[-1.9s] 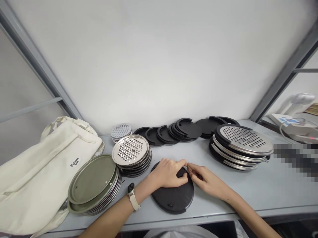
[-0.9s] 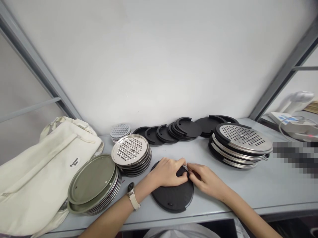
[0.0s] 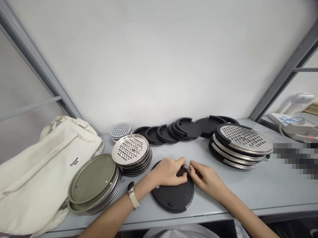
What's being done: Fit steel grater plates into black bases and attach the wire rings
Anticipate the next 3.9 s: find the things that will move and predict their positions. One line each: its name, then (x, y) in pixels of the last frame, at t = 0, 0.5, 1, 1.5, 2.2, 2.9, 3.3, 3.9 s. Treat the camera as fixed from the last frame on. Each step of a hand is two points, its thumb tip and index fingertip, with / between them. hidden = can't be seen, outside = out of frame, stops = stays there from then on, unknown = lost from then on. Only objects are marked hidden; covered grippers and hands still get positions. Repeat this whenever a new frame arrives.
right hand: (189, 168)/(195, 176) (189, 171)/(192, 177) (189, 173)/(193, 177) (188, 167)/(190, 173) (188, 168)/(191, 175) (187, 169)/(192, 175) (188, 169)/(192, 175) (188, 169)/(184, 168)

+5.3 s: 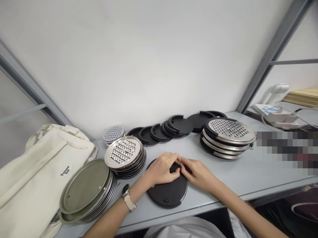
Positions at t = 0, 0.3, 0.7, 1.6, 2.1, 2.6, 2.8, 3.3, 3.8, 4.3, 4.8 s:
right hand: (182, 166)/(179, 168) (182, 166)/(180, 168) (182, 166)/(184, 172) (182, 169)/(178, 168) (181, 168)/(177, 169) (182, 167)/(179, 170) stops

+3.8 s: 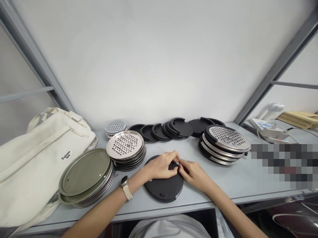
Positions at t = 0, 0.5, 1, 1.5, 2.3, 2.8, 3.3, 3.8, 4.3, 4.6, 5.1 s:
left hand: (176, 168)/(180, 161) (176, 168)/(179, 162) (176, 167)/(179, 161) (176, 167)/(179, 162) (175, 165)/(178, 162) (176, 166)/(177, 167) (177, 167)/(176, 167) (176, 166)/(178, 164) stops

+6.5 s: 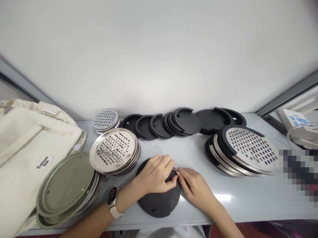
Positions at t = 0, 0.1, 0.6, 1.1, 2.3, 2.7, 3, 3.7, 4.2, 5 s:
left hand: (174, 175)/(170, 172) (174, 176)/(169, 172) (173, 178)/(166, 175) (172, 177)/(165, 176) (172, 177)/(165, 176) (172, 178)/(165, 177) (172, 178)/(164, 177) (172, 180)/(163, 178) (172, 181)/(164, 178) (173, 183)/(172, 176)

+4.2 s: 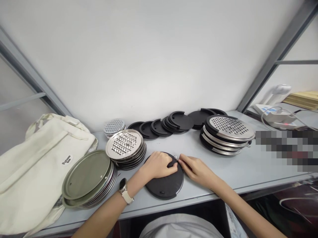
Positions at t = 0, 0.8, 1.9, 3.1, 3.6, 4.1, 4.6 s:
small metal wire ring: (177, 158) (178, 159) (178, 161) (177, 159) (177, 160) (179, 165) (178, 162)
left hand: (176, 165)/(169, 166) (176, 165)/(175, 160) (177, 165)/(178, 159) (176, 164)/(177, 153) (176, 164)/(174, 161) (176, 164)/(176, 160) (177, 164)/(176, 160)

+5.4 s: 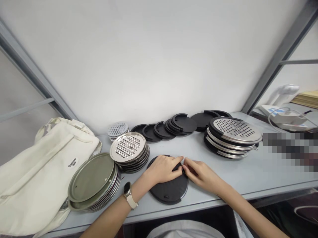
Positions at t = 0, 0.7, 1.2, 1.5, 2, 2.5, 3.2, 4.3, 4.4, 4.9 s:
left hand: (181, 168)/(183, 161) (181, 167)/(187, 156) (181, 167)/(187, 158) (181, 167)/(188, 159) (180, 167)/(188, 156) (180, 167)/(188, 156) (180, 167)/(187, 157) (181, 167)/(186, 158) (181, 167)/(186, 158) (180, 167)/(185, 161)

